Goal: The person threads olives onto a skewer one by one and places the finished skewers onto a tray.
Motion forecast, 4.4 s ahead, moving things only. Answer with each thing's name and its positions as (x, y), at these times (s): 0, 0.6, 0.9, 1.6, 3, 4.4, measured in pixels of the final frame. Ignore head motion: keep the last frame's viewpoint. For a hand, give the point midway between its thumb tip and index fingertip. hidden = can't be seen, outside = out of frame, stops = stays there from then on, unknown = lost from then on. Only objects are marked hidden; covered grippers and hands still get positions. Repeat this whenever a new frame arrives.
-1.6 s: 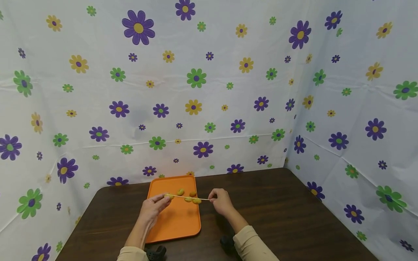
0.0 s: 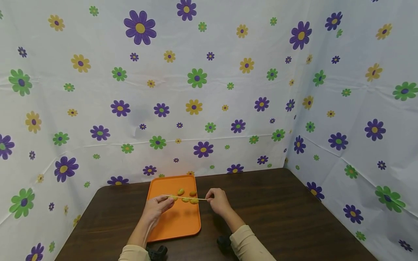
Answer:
wooden skewer with olives: (189, 199) (189, 199) (188, 199) (189, 200) (203, 185) (203, 185)
green olive: (173, 198) (175, 199) (176, 199) (178, 200) (191, 184) (193, 184)
left hand: (171, 200) (173, 200) (174, 200) (175, 201) (178, 192) (178, 187)
right hand: (206, 202) (206, 202) (206, 201) (205, 202) (220, 190) (221, 189)

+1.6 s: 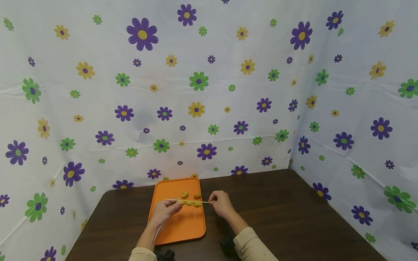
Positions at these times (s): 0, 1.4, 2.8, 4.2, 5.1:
wooden skewer with olives: (193, 202) (207, 188) (207, 187) (204, 194) (202, 197)
green olive: (182, 203) (195, 187) (197, 186) (193, 195) (191, 199)
left hand: (179, 204) (183, 195) (182, 189) (176, 195) (180, 199)
right hand: (209, 205) (224, 192) (224, 191) (221, 197) (219, 199)

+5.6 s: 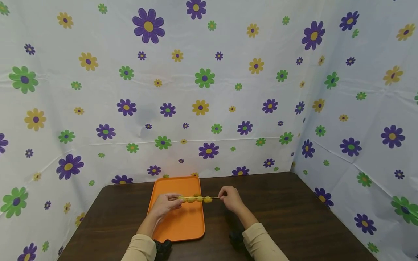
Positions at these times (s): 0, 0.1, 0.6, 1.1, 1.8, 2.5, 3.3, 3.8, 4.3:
wooden skewer with olives: (202, 198) (203, 198) (204, 197) (207, 193) (212, 190) stops
green olive: (191, 199) (191, 199) (193, 198) (196, 195) (201, 190) stops
green olive: (182, 199) (182, 199) (184, 198) (188, 192) (192, 189) (196, 187) stops
brownish-green olive: (197, 194) (197, 194) hidden hidden (197, 195) (194, 194) (187, 193) stops
left hand: (182, 200) (182, 200) (182, 199) (184, 202) (193, 199) (193, 198) (187, 197) stops
right hand: (220, 200) (220, 200) (221, 199) (225, 198) (230, 196) stops

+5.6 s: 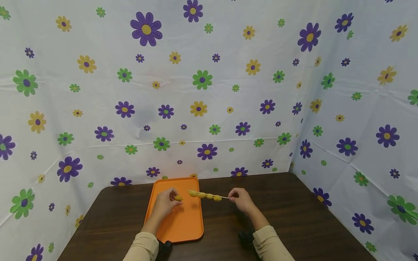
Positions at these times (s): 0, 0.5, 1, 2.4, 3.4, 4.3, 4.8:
wooden skewer with olives: (212, 196) (209, 200) (210, 200) (209, 201) (208, 203) (203, 199) (193, 195)
green olive: (201, 195) (198, 200) (199, 200) (198, 203) (196, 206) (191, 199) (183, 195)
green olive: (193, 194) (190, 199) (190, 200) (189, 203) (189, 207) (183, 198) (177, 195)
left hand: (179, 202) (181, 201) (182, 199) (179, 200) (180, 205) (165, 194) (150, 199)
right hand: (230, 201) (228, 203) (228, 204) (227, 202) (226, 204) (220, 202) (208, 197)

